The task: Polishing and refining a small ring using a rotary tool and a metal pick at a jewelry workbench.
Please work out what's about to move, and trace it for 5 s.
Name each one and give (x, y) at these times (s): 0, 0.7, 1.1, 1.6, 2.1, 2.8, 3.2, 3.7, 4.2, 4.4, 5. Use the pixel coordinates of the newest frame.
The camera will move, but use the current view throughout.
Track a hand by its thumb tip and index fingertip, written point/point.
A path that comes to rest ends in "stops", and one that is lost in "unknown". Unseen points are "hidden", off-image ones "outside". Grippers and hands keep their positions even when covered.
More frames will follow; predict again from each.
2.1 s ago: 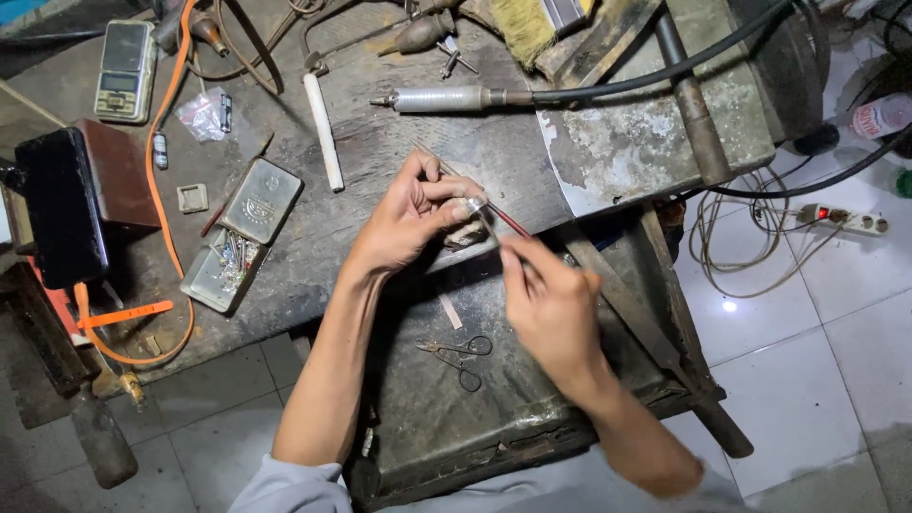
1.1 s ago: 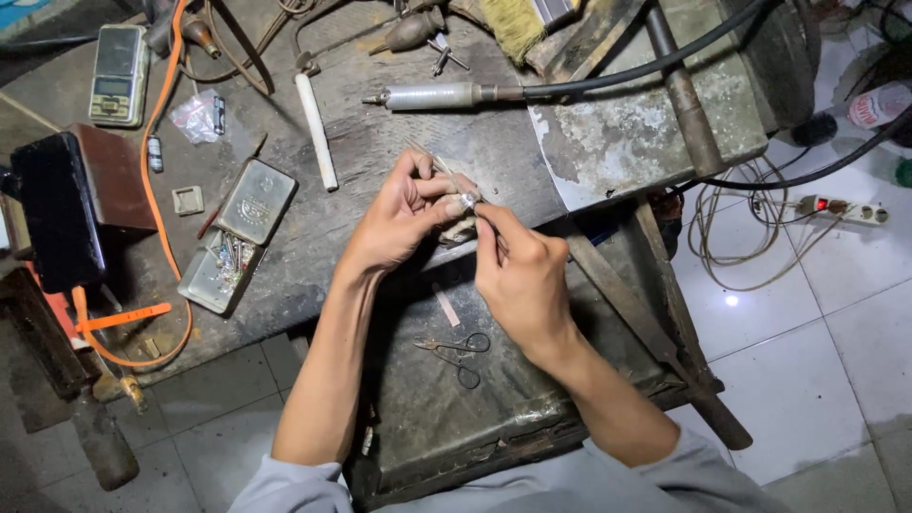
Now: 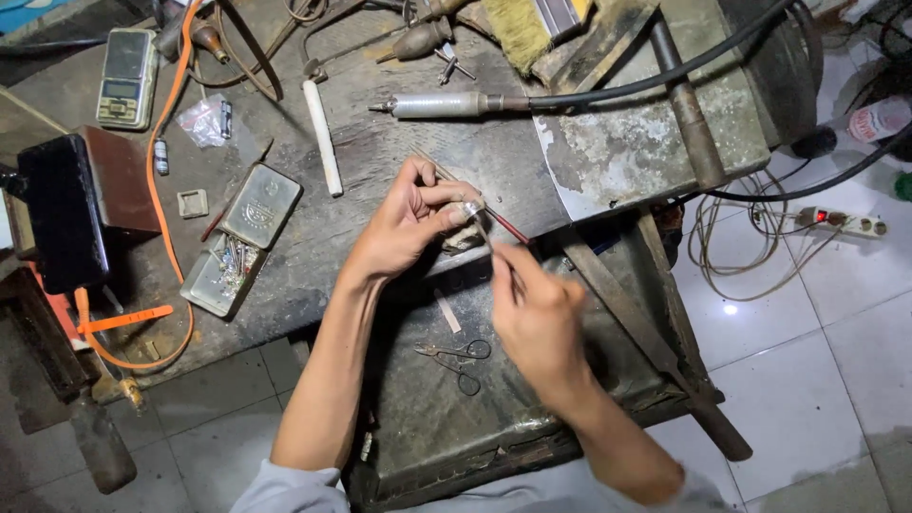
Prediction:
small thin needle file: (489, 241) (491, 261) (491, 263) (490, 251) (481, 224) (493, 258) (496, 260) (493, 242) (522, 261) (517, 268) (508, 248)
left hand: (468, 213)/(436, 183) (466, 213)/(434, 184) (468, 214)/(434, 185) (469, 215)/(436, 186) (468, 215)/(435, 186) (467, 214)/(434, 188) (468, 214)/(435, 187) (468, 214)/(435, 187) (469, 213)/(482, 191) (467, 213)/(466, 182) (468, 207)/(461, 198)
right hand: (499, 264)/(490, 254) (505, 284)/(490, 271) (507, 288)/(491, 275) (502, 275)/(489, 267) (494, 249)/(480, 238) (507, 286)/(494, 272) (509, 285)/(497, 272) (505, 262)/(494, 252) (543, 281)/(526, 266) (538, 285)/(521, 272) (525, 266)/(508, 257)

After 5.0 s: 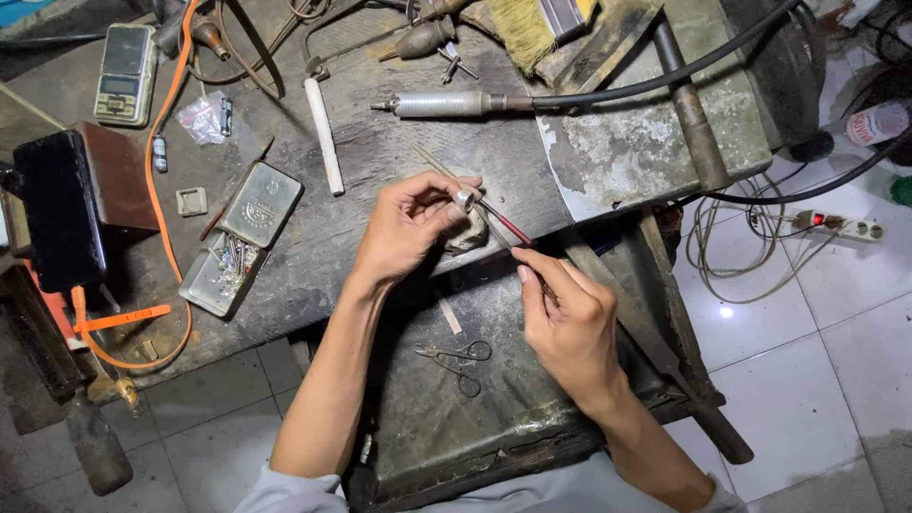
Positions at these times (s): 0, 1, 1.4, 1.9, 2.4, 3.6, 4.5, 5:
small thin needle file: (510, 248) (501, 244) (503, 250) (490, 224) (481, 212) (480, 218) (491, 234) (503, 255)
left hand: (469, 206)/(462, 198) (468, 210)/(430, 160) (469, 210)/(430, 163) (470, 208)/(432, 165) (466, 206)/(431, 164) (467, 215)/(447, 161) (471, 218)/(449, 171) (469, 217)/(445, 172)
right hand: (527, 267)/(510, 258) (515, 262)/(503, 256) (517, 271)/(505, 265) (503, 246)/(491, 239) (496, 232)/(488, 228) (496, 243)/(486, 239) (500, 256)/(492, 251) (518, 275)/(507, 267)

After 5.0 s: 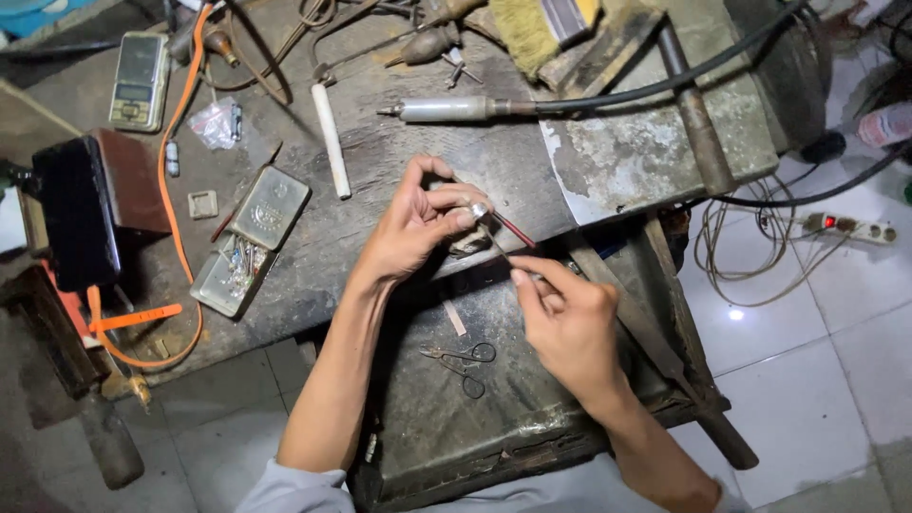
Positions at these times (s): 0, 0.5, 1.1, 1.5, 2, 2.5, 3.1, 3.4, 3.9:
silver ring: (479, 211) (477, 211) (480, 207) (472, 209) (465, 218) stops
small thin needle file: (507, 258) (501, 246) (481, 215) (455, 196) (448, 201) stops
left hand: (474, 220)/(451, 175) (470, 218)/(445, 175) (477, 216)/(452, 177) (401, 198)/(374, 165) (110, 179)/(36, 184) (103, 168)/(10, 176) (97, 183)/(1, 178) (93, 185)/outside (105, 173)/outside
right hand: (522, 279)/(511, 271) (515, 258)/(502, 250) (499, 233)/(497, 217) (484, 207)/(470, 197) (477, 217)/(462, 201) stops

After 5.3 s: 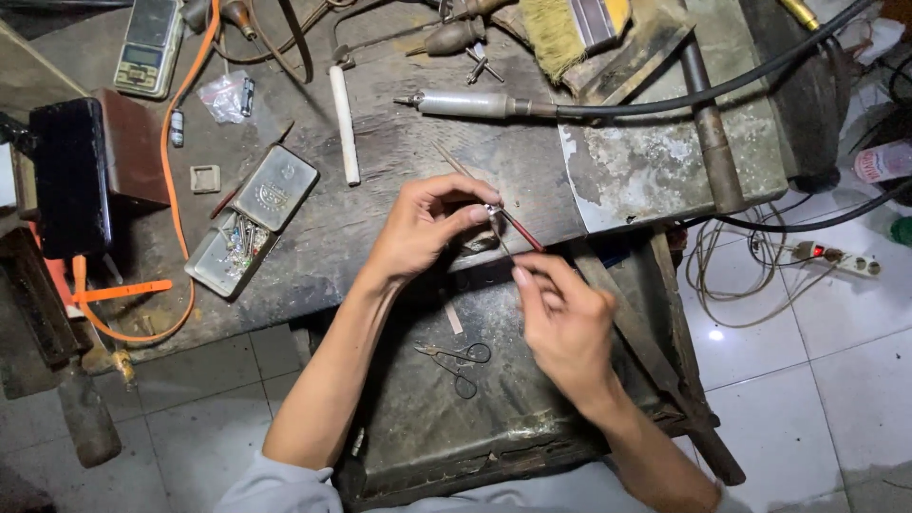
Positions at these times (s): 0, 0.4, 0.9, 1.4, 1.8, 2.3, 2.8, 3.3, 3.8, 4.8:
small thin needle file: (510, 258) (509, 259) (519, 279) (510, 259) (510, 262) (492, 221) (491, 215) (510, 255) (521, 273) (496, 228)
left hand: (488, 211)/(494, 194) (487, 212)/(475, 173) (484, 213)/(447, 176) stops
right hand: (526, 276)/(515, 269) (526, 279)/(512, 271) (532, 297)/(520, 291) (519, 275)/(509, 270) (518, 284)/(506, 277) (511, 248)/(501, 244) (507, 241)/(496, 236) (516, 271)/(510, 265) (531, 298)/(523, 290) (515, 258)/(508, 252)

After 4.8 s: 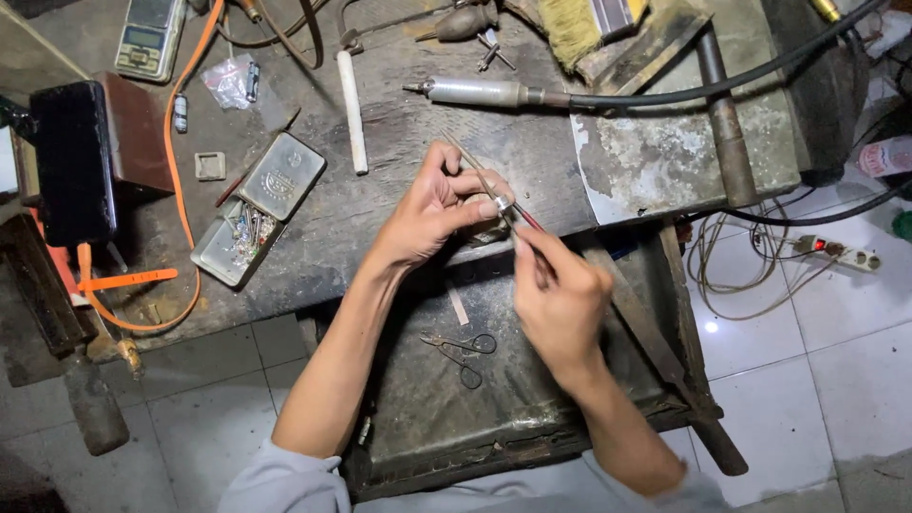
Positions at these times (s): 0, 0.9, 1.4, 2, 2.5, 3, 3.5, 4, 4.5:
silver ring: (503, 205) (505, 204) (504, 203) (503, 204) (506, 205) (507, 202) (506, 205) (504, 205) (492, 187)
small thin needle file: (503, 215) (501, 211) (504, 207) (527, 256) (518, 230) (506, 202) (507, 212) (525, 250) (562, 251)
left hand: (497, 207)/(457, 168) (499, 206)/(501, 186) (495, 204)/(456, 169) (494, 202)/(455, 171) (496, 206)/(459, 172) (497, 205)/(459, 175) (497, 207)/(459, 176) (496, 205)/(457, 177) (483, 185)/(465, 159)
right hand: (521, 246)/(514, 239) (515, 230)/(503, 225) (518, 234)/(507, 227) (536, 273)/(527, 262) (532, 246)/(522, 239) (524, 228)/(514, 220) (519, 237)/(513, 229) (536, 270)/(526, 259) (569, 268)/(561, 255)

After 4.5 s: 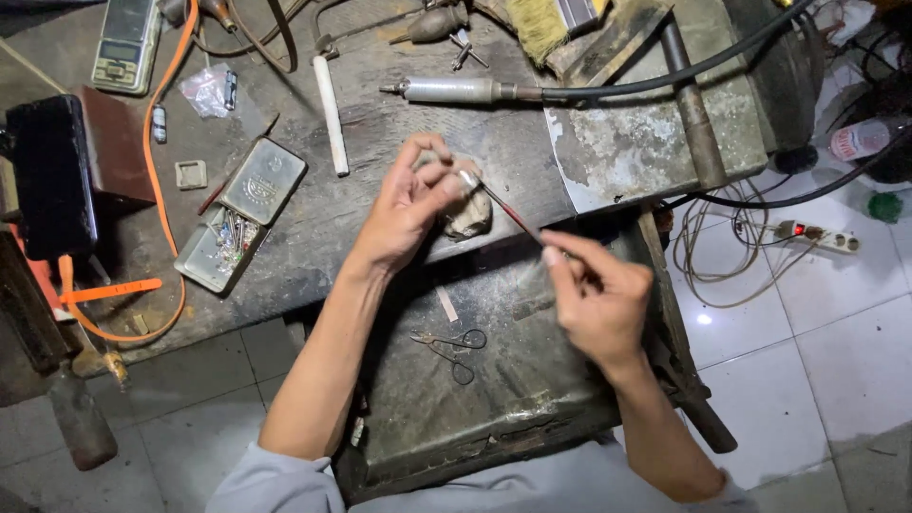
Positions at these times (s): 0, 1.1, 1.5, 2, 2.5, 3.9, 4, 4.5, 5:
silver ring: (469, 181) (434, 211) (438, 226) (471, 193) (464, 216) (488, 244) (491, 244) (491, 235) (436, 246)
small thin needle file: (539, 239) (496, 145) stops
left hand: (459, 180)/(441, 156) (434, 209)/(441, 154) (431, 228)/(434, 156) (364, 164)/(382, 122) (334, 159)/(350, 136) (317, 163)/(373, 145) (327, 160)/(381, 145) (378, 158)/(400, 156) (374, 165)/(433, 169)
right hand: (547, 257)/(538, 243) (408, 369)/(341, 285) (394, 355)/(332, 282) (384, 278)/(342, 189) (415, 238)/(412, 228) (421, 299)/(422, 223) (425, 286)/(416, 223) (434, 259)/(434, 227) (401, 281)/(365, 277)

